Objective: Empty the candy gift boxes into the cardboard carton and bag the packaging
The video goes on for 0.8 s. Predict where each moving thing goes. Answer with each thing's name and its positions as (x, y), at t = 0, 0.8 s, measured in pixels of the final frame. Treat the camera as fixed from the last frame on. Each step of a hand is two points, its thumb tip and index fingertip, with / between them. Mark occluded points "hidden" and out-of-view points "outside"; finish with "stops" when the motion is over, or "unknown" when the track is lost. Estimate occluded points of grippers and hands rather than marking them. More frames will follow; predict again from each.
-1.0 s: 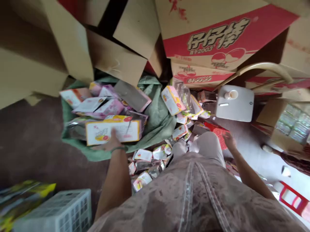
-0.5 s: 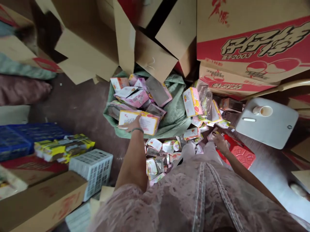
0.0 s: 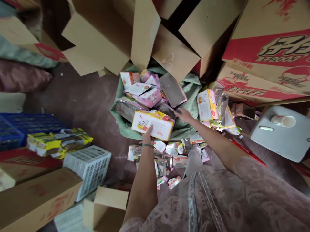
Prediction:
yellow and white grapefruit candy box: (153, 125) (155, 134)
pink candy box with dark clear tray: (168, 111) (172, 121)
left hand: (153, 125)/(147, 122) (152, 135)/(152, 131)
right hand: (175, 114)/(176, 110) (177, 122)/(182, 115)

